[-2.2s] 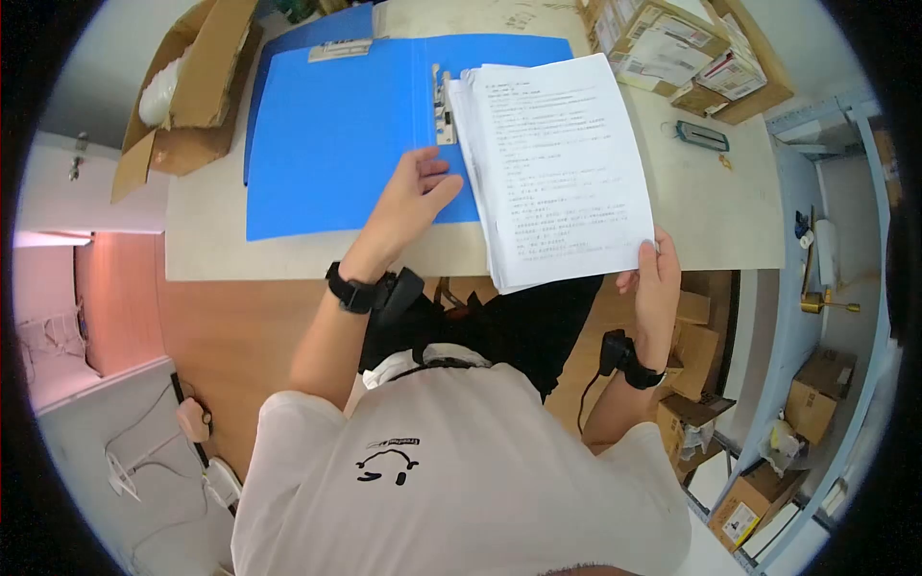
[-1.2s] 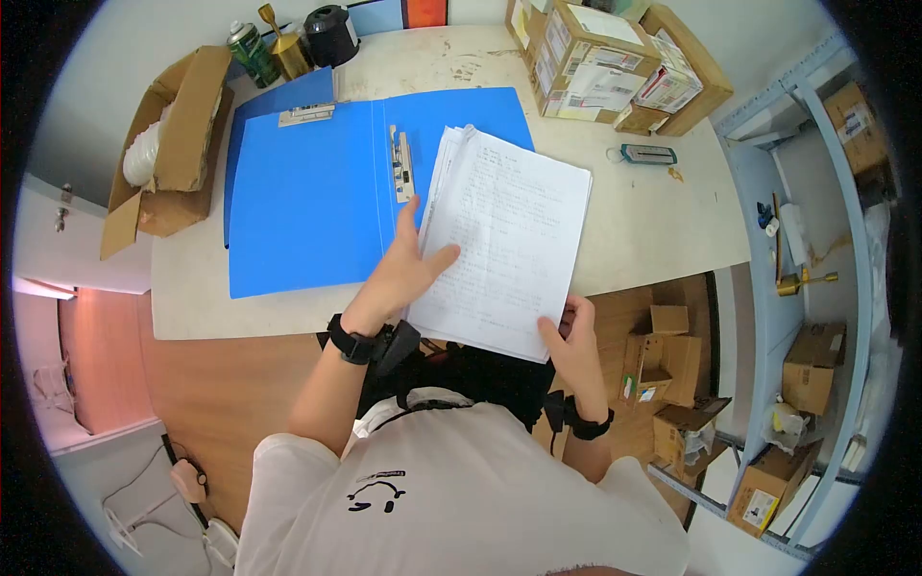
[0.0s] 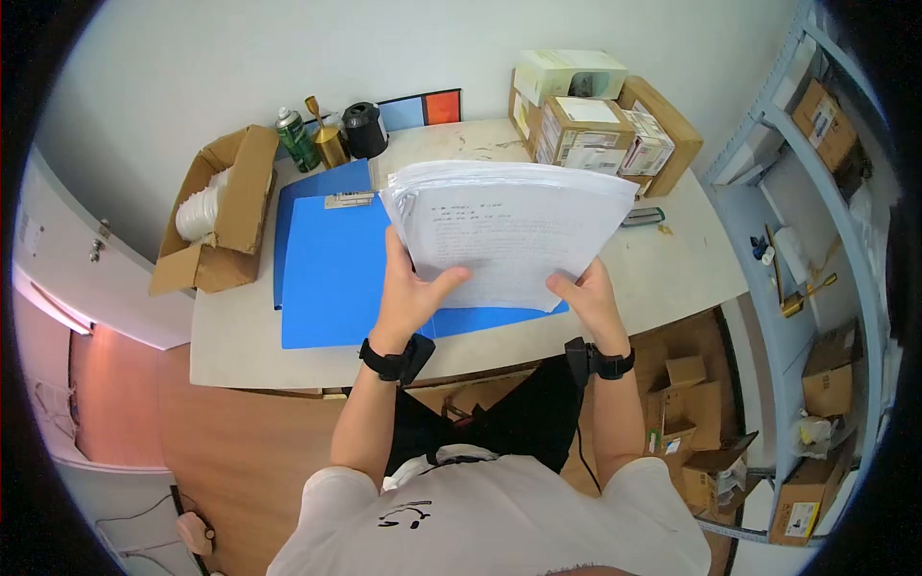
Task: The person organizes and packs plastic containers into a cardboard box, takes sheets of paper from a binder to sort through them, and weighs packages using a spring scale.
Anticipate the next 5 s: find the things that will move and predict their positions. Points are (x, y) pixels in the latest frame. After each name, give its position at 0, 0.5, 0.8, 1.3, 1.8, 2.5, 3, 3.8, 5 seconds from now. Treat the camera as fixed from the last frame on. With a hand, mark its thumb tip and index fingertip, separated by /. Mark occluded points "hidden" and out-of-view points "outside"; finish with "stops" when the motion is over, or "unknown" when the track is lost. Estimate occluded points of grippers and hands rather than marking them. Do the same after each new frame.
stack of printed paper sheets: (504, 233) (506, 252) (514, 253) (501, 244) (513, 224) (511, 265) (509, 268) (494, 253) (488, 244)
left hand: (467, 269)/(421, 212) (456, 254)/(386, 191) (447, 220)/(419, 186) (441, 238)/(419, 201) (480, 270)/(477, 258) (473, 276)/(469, 276) (437, 257)/(428, 210) (438, 256)/(429, 222) (441, 257)/(425, 220)
right hand: (547, 274)/(551, 244) (544, 270)/(557, 227) (577, 234)/(633, 186) (537, 271)/(542, 246) (543, 267)/(543, 257) (556, 293)/(552, 279) (553, 295)/(550, 283) (536, 279)/(539, 269) (528, 258)/(525, 251)

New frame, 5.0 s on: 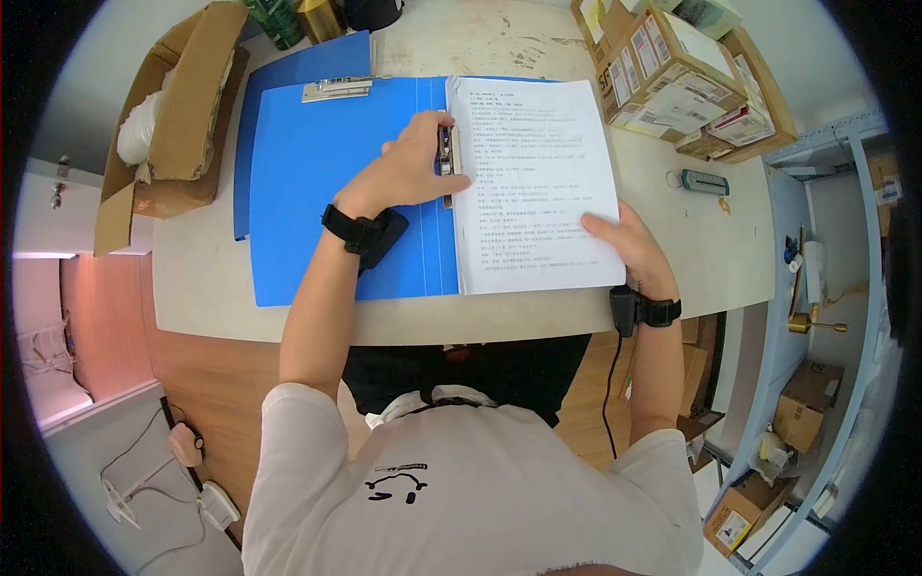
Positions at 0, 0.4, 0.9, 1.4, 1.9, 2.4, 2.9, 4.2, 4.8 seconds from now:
left hand: (463, 185)/(445, 126) (453, 185)/(452, 129) (436, 144)/(437, 117) (435, 157)/(444, 145) (442, 171)/(447, 135) (437, 140)/(441, 119) (433, 80)/(430, 65) (359, 55)/(360, 64) (383, 68)/(383, 68)
right hand: (585, 215)/(577, 195) (590, 215)/(598, 196) (483, 147)/(484, 123) (447, 178)/(449, 175) (440, 232)/(448, 228) (446, 229)/(441, 213) (313, 300)/(305, 292) (353, 204)/(371, 200) (367, 205)/(374, 203)

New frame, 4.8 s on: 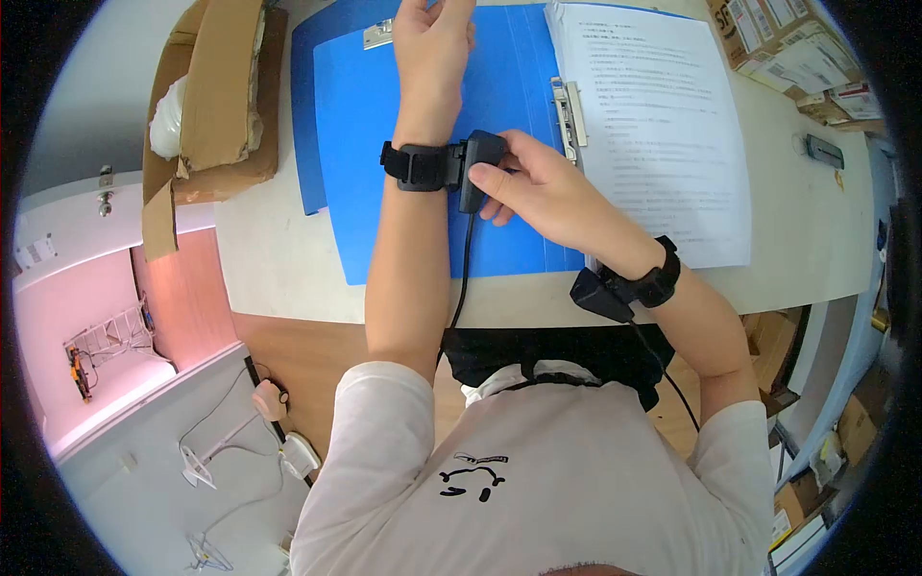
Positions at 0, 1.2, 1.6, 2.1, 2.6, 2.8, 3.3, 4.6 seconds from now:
bright blue clip binder: (511, 104) (511, 104) (511, 104) (511, 104) (543, 151) (546, 155) (589, 185) (655, 216)
left hand: outside (474, 10)/(437, 36) (443, 11)/(420, 32) (359, 86)/(317, 72) (330, 91)/(295, 79) (310, 89)/(262, 70) (308, 237)/(272, 155) (578, 262)/(538, 186)
right hand: (470, 168)/(476, 162) (508, 135)/(517, 130) (667, 139)/(682, 108) (727, 195)/(745, 168) (724, 190)/(745, 168) (720, 189)/(743, 165) (741, 195)/(746, 172) (696, 281)/(725, 239)

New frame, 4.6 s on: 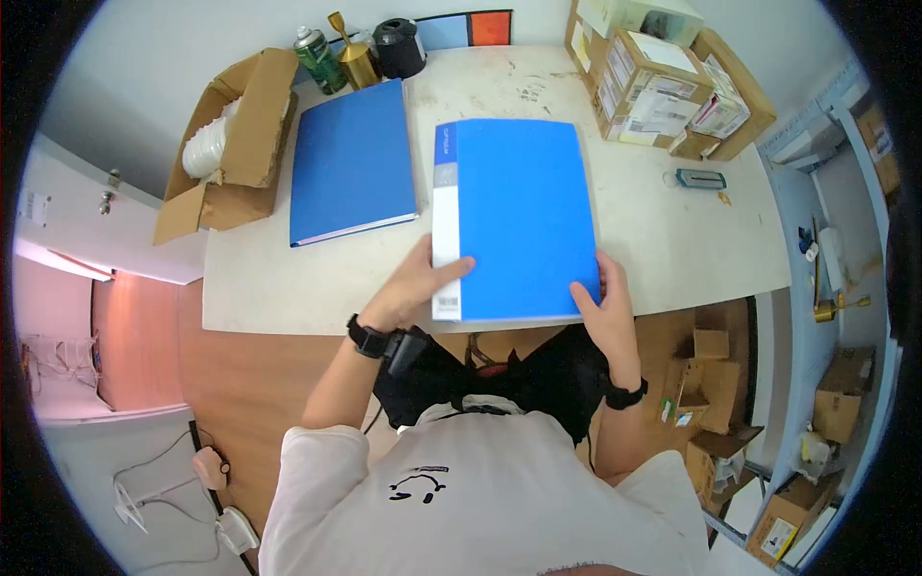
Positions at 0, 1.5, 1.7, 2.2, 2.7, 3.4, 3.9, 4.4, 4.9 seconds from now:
bright blue clip binder: (513, 219) (362, 152) (357, 150) (349, 159) stops
taped cardboard parcel with white label: (651, 92) (651, 92) (651, 92) (648, 95) (648, 93) (553, 156) (509, 170) (511, 161) (511, 161)
teal spring scale: (700, 179) (700, 179) (700, 179) (700, 179) (700, 179) (693, 179) (683, 165) (646, 205) (557, 260)
left hand: (473, 264)/(451, 228) (403, 230)/(427, 201) (400, 224)/(419, 194) (540, 191)/(555, 147) (567, 201)/(574, 147) (520, 200)/(473, 92) (473, 223)/(430, 121) (569, 281)/(557, 220) (539, 273)/(544, 259)
right hand: (575, 284)/(595, 252) (652, 194)/(672, 160) (668, 106)/(694, 68) (663, 108)/(668, 60) (656, 95)/(669, 68) (704, 180)/(699, 166) (664, 173)/(674, 177) (628, 219)/(610, 191) (587, 317)/(582, 316)

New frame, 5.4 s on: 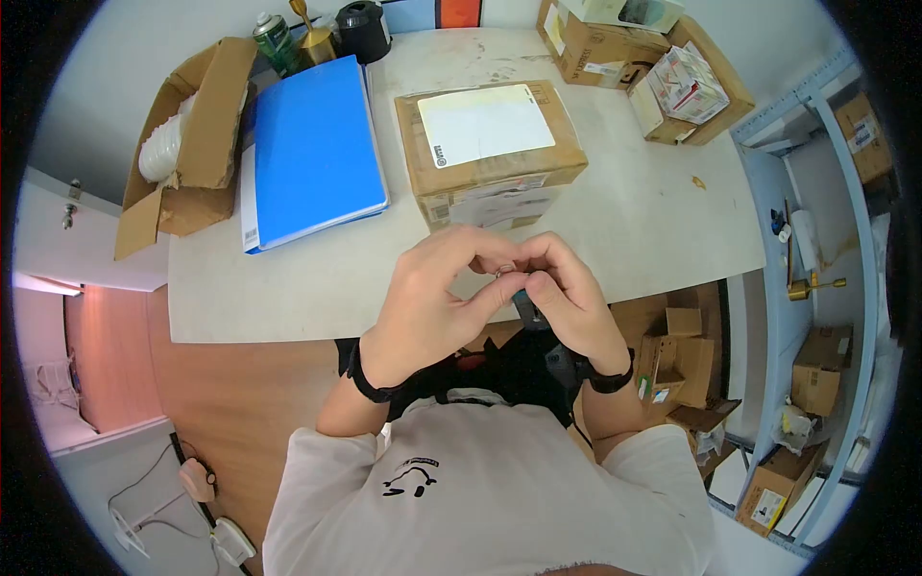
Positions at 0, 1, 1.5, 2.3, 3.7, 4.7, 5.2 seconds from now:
taped cardboard parcel with white label: (488, 153) (485, 144) (468, 159) (487, 164) (475, 148) (456, 151) (449, 154)
teal spring scale: (527, 305) (481, 271) (517, 309) (560, 328) (537, 299) (537, 232) (512, 279)
left hand: (519, 273)/(514, 256) (462, 220)/(391, 98) (497, 255)/(371, 167) (487, 241)/(391, 158) (479, 220)/(377, 142) (482, 225)/(369, 163) (493, 246)/(366, 174)
right hand: (522, 274)/(511, 261) (483, 196)/(481, 213) (500, 227)/(501, 248) (531, 239)/(519, 277) (534, 204)/(505, 231) (503, 203)/(510, 210) (505, 192)/(503, 208)

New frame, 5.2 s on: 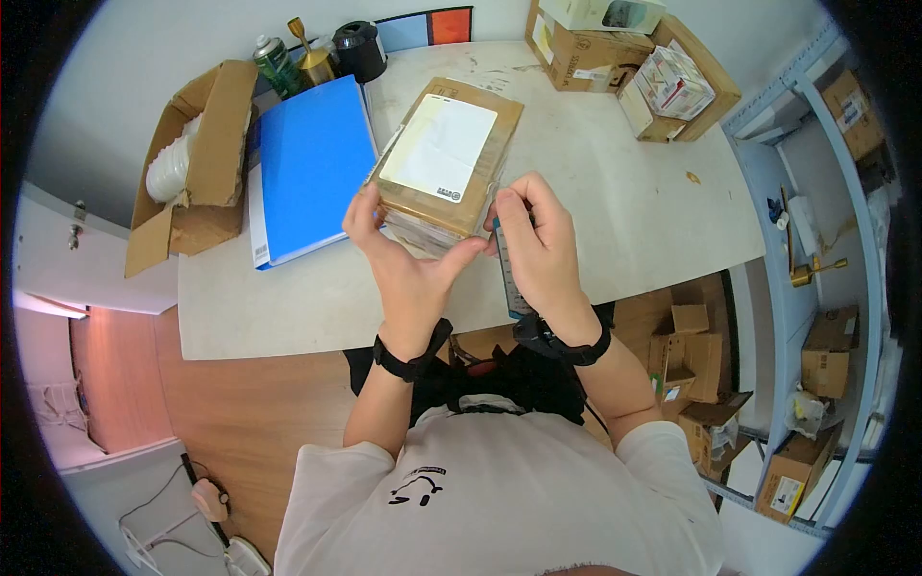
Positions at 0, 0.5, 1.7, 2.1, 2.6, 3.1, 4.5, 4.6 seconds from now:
teal spring scale: (509, 271) (508, 271) (535, 290) (538, 302) (534, 298) (534, 308) (532, 335) (519, 352)
left hand: (492, 247)/(369, 185) (492, 246)/(374, 194) (485, 251)/(375, 183) (474, 243)/(374, 172) (472, 239)/(373, 173) (479, 238)/(373, 171) (470, 253)/(476, 249) (464, 243)/(467, 236)
right hand: (499, 194)/(498, 210) (501, 194)/(501, 206) (495, 219)/(500, 253) (488, 252)/(502, 285) (491, 234)/(495, 265) (501, 246)/(505, 276) (495, 281)/(504, 309) (478, 320)/(491, 341)

